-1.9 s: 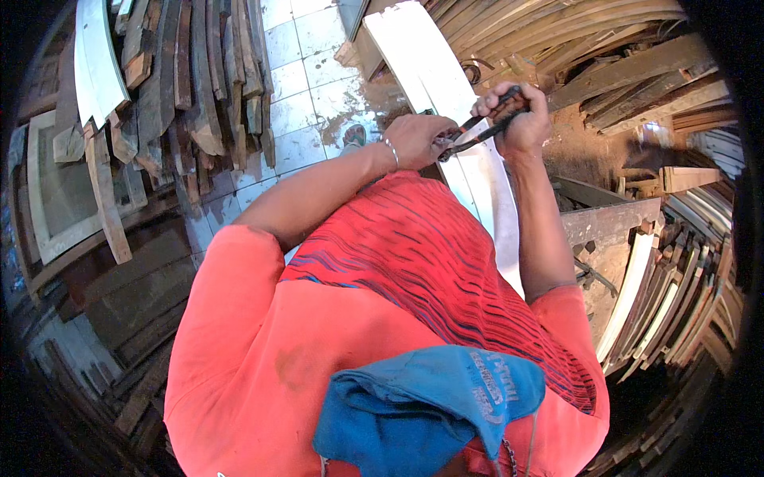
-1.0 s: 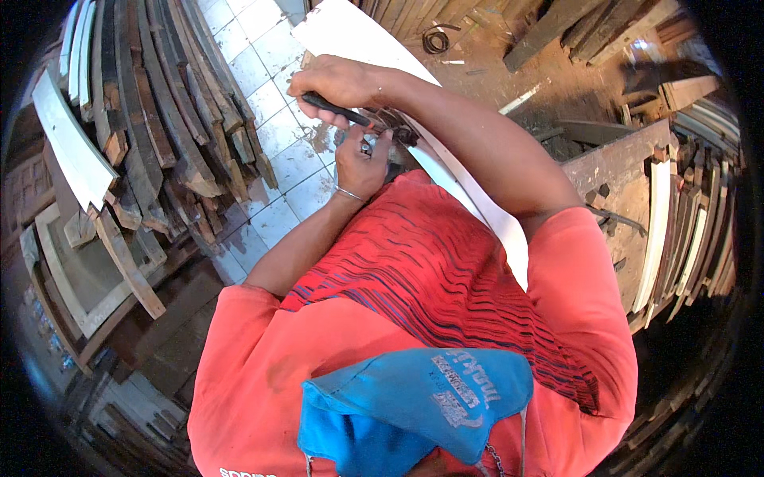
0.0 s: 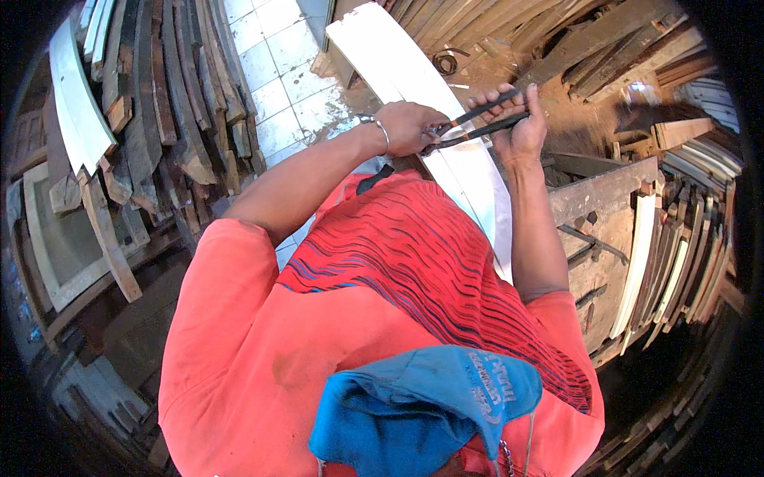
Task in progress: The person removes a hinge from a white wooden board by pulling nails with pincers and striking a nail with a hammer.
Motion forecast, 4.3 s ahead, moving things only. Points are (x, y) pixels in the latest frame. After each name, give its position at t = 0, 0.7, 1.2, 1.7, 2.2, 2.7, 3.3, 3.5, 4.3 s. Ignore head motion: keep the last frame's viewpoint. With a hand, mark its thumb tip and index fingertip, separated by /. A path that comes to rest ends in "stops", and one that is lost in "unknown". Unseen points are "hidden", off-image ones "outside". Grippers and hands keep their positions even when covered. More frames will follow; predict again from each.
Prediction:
black-handled metal pincers: (468, 126) (465, 125) (463, 129) (465, 121) (470, 133) (453, 116) (448, 122) (436, 108) (486, 102)
small bunch of metal nails: (431, 131) (431, 128) (424, 140) (429, 131) (429, 134) (420, 132) (420, 138) (412, 140) (448, 108)
left hand: (435, 142)/(444, 125) (433, 139)/(445, 125) (431, 144)/(439, 134) (436, 141)/(448, 129) (435, 143)/(446, 131) (428, 140)/(437, 124) (430, 143)/(434, 128) (426, 142)/(426, 126) (452, 120)/(466, 104)
right hand: (530, 86)/(512, 101) (522, 97)/(500, 79) (517, 91)/(488, 98) (515, 79)/(493, 79) (528, 104)/(499, 102) (490, 62)/(467, 71) (481, 64)/(460, 91) (437, 47)/(422, 77) (543, 50)/(516, 50)

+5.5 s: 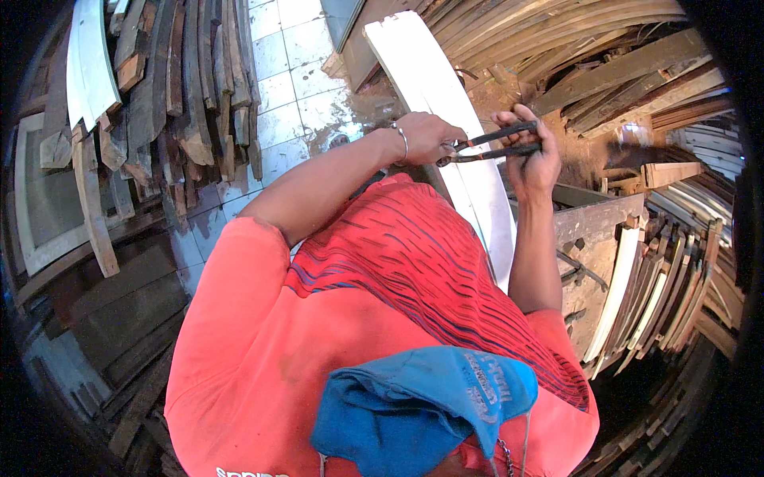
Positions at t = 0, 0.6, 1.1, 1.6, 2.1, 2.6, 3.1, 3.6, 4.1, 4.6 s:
black-handled metal pincers: (485, 147) (478, 139) (489, 149) (488, 146) (485, 144) (474, 134) (480, 127) (490, 145) (491, 145) (488, 154)
small bunch of metal nails: (449, 147) (450, 145) (452, 144) (444, 144) (443, 145) (434, 153) (448, 138) (450, 141) stops
left hand: (450, 154)/(464, 144) (446, 156)/(453, 144) (454, 153)/(467, 146) (446, 154)/(459, 146) (444, 151)/(458, 143) (446, 155)/(448, 147) (453, 148)/(459, 138) (448, 148)/(458, 143) (451, 152)/(462, 147) (449, 154)/(464, 149)
right hand: (541, 122)/(515, 107) (519, 97)/(507, 118) (545, 135)/(530, 121) (540, 135)/(514, 111) (540, 133)/(524, 107) (515, 92)/(486, 106) (517, 75)/(496, 84) (554, 132)/(539, 156) (550, 127)/(530, 127) (552, 142)/(523, 132)

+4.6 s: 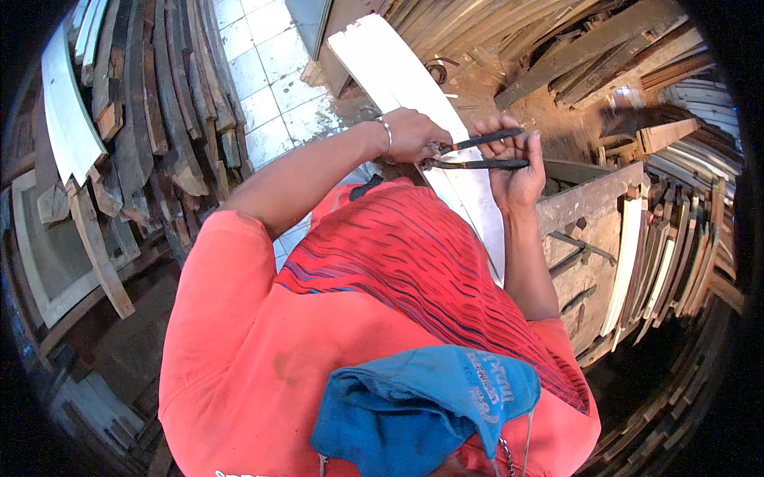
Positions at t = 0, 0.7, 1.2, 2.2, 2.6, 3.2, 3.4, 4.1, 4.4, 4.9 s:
black-handled metal pincers: (472, 154) (405, 128) (468, 185) (393, 197) (394, 197) (420, 207) (442, 207) (440, 165) (461, 224) (412, 200)
small bunch of metal nails: (432, 147) (398, 157) (382, 145) (348, 122) (346, 127) (357, 117) (344, 113) (336, 106) (315, 82) (356, 103)
left hand: (434, 157)/(449, 148) (419, 161)/(415, 149) (433, 157)/(447, 149) (356, 141)/(360, 138) (354, 148)/(358, 145) (370, 133)/(372, 129) (361, 127)/(363, 124) (352, 117)/(355, 114) (335, 89)/(338, 88) (368, 117)/(375, 114)
right hand: (538, 133)/(505, 126) (369, 83)/(381, 111) (489, 231)/(484, 198) (381, 228)/(390, 206) (384, 221)/(388, 205) (412, 225)/(404, 223) (442, 224)/(437, 221) (467, 184)/(466, 184) (468, 260)/(471, 231) (414, 225)/(410, 214)

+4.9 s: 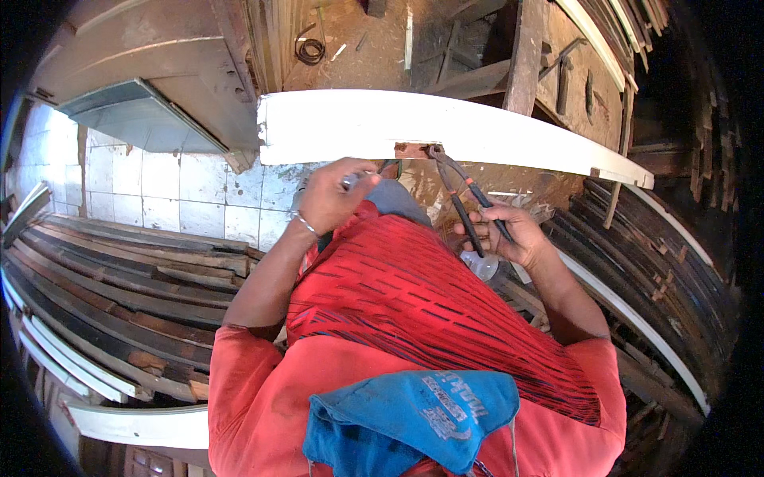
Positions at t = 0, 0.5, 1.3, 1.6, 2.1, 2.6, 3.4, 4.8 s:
black-handled metal pincers: (461, 191) (450, 192) (459, 194) (447, 192) (454, 192) (452, 193) (462, 140) (486, 140)
small bunch of metal nails: (351, 180) (416, 193) (414, 181) (414, 170) (423, 180) (416, 180) (317, 189) (439, 134)
left hand: (374, 181)/(371, 170) (434, 203)/(429, 188) (438, 184)/(424, 190) (437, 171)/(431, 185) (443, 175)/(437, 194) (439, 174)/(433, 199) (336, 166)/(349, 183) (447, 148)/(447, 134)
right hand: (485, 209)/(467, 198) (461, 217)/(449, 208) (482, 218)/(463, 207) (473, 209)/(450, 207) (480, 211)/(462, 206) (480, 207)/(460, 206) (497, 133)/(486, 132) (550, 125)/(497, 99)

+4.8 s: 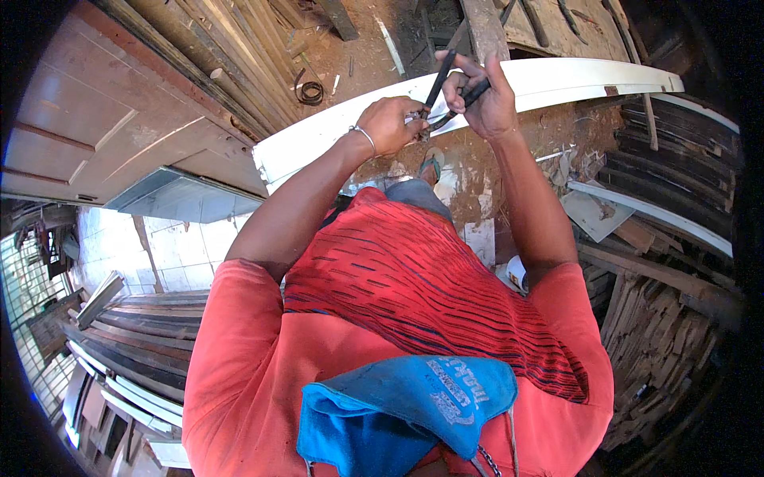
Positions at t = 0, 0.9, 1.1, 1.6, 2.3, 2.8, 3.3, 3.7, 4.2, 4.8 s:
black-handled metal pincers: (444, 100) (393, 113) (377, 121) (392, 187) (440, 81) (454, 101) (450, 101) (449, 94) (436, 91) (453, 98)
small bunch of metal nails: (413, 117) (397, 148) (396, 156) (402, 185) (408, 112) (418, 114) (418, 115) (417, 118) (409, 119) (417, 113)
left hand: (425, 126)/(422, 114) (413, 140)/(402, 141) (410, 139)/(398, 142) (403, 160)/(400, 168) (424, 114)/(417, 113) (429, 119)/(427, 114) (428, 117)/(428, 112) (429, 120)/(426, 114) (422, 121)/(418, 112) (424, 122)/(425, 107)
right hand: (495, 52)/(436, 58) (347, 81)/(377, 116) (319, 118)/(360, 134) (345, 236)/(376, 212) (463, 33)/(436, 41) (496, 59)/(464, 53) (499, 58)/(462, 52) (472, 40)/(459, 59) (461, 37)/(437, 46) (500, 63)/(463, 49)

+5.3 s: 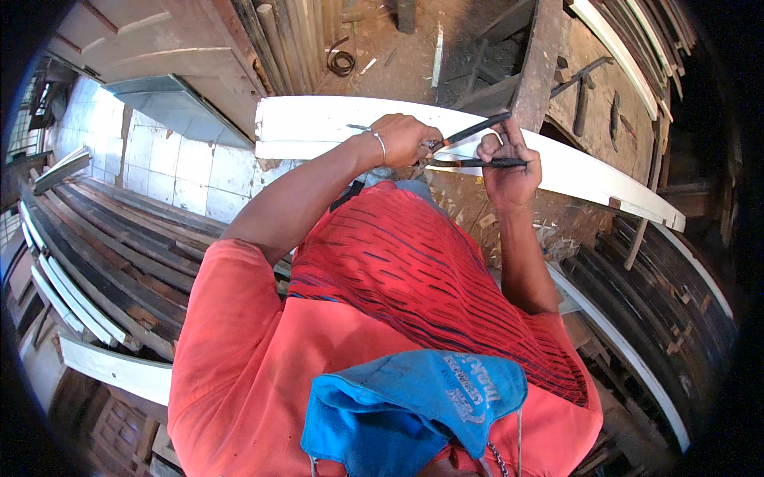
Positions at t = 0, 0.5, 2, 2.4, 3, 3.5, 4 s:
black-handled metal pincers: (468, 149) (466, 141) (454, 179) (440, 162) (423, 147) (444, 149) (463, 155)
small bunch of metal nails: (426, 145) (423, 147) (237, 113) (272, 103) stops
left hand: (427, 155)/(440, 145) (430, 157)/(437, 146) (255, 107)/(246, 102) (292, 95)/(278, 89) (296, 95)/(282, 94) stops
right hand: (531, 146)/(501, 112) (523, 111)/(503, 114) (482, 215)/(475, 188) (464, 176)/(463, 167) (450, 153)/(450, 143) (461, 151)/(466, 123) (485, 166)/(496, 136)

